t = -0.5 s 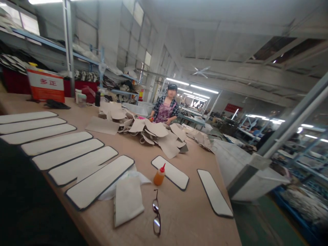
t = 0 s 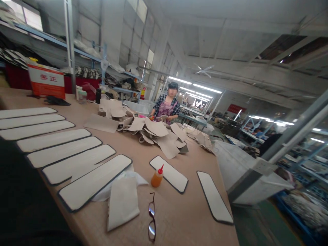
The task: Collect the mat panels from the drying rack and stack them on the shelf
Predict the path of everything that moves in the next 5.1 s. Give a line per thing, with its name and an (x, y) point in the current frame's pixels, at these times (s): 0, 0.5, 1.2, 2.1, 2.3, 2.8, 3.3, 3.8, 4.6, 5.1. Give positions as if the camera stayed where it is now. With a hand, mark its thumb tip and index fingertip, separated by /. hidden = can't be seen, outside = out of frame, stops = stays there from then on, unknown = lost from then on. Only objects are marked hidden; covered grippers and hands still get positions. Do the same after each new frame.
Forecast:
folded off-white cloth: (124, 202) (124, 202) (124, 202) (122, 202) (121, 203) (122, 207) (122, 208) (121, 214) (119, 208) (118, 203)

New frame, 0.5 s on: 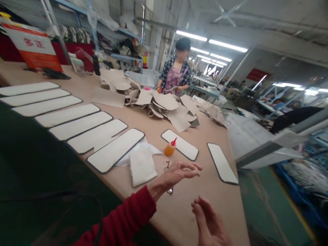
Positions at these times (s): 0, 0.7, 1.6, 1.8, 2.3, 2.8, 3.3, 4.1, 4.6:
folded off-white cloth: (142, 167) (142, 167) (141, 166) (141, 166) (143, 169) (142, 170) (143, 174) (140, 170) (139, 166)
left hand: (198, 172)/(199, 176) (163, 189)/(171, 189) (137, 156)/(135, 154) (139, 153)/(138, 154) (146, 156)/(145, 160) (145, 157)/(144, 161) (146, 158)/(147, 161) (130, 148)/(138, 151) (144, 150)/(143, 145)

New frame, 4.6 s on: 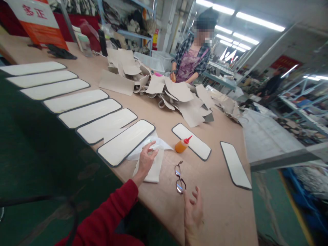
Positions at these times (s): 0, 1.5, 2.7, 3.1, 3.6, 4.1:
dark-framed eyeglasses: (179, 178) (167, 137) stops
orange squeeze bottle with red nozzle: (181, 146) (181, 146) (203, 146) (191, 129) (170, 118) (170, 122)
left hand: (158, 150)/(156, 143) (164, 143)/(161, 138) (183, 158)/(180, 153) (178, 150)/(176, 148) (165, 149)/(163, 147) (164, 149)/(160, 147)
right hand: (185, 191)/(195, 188) (170, 146)/(173, 141) (201, 144)/(205, 144) (190, 129)/(194, 126) (168, 120)/(171, 116) (171, 124)/(173, 121)

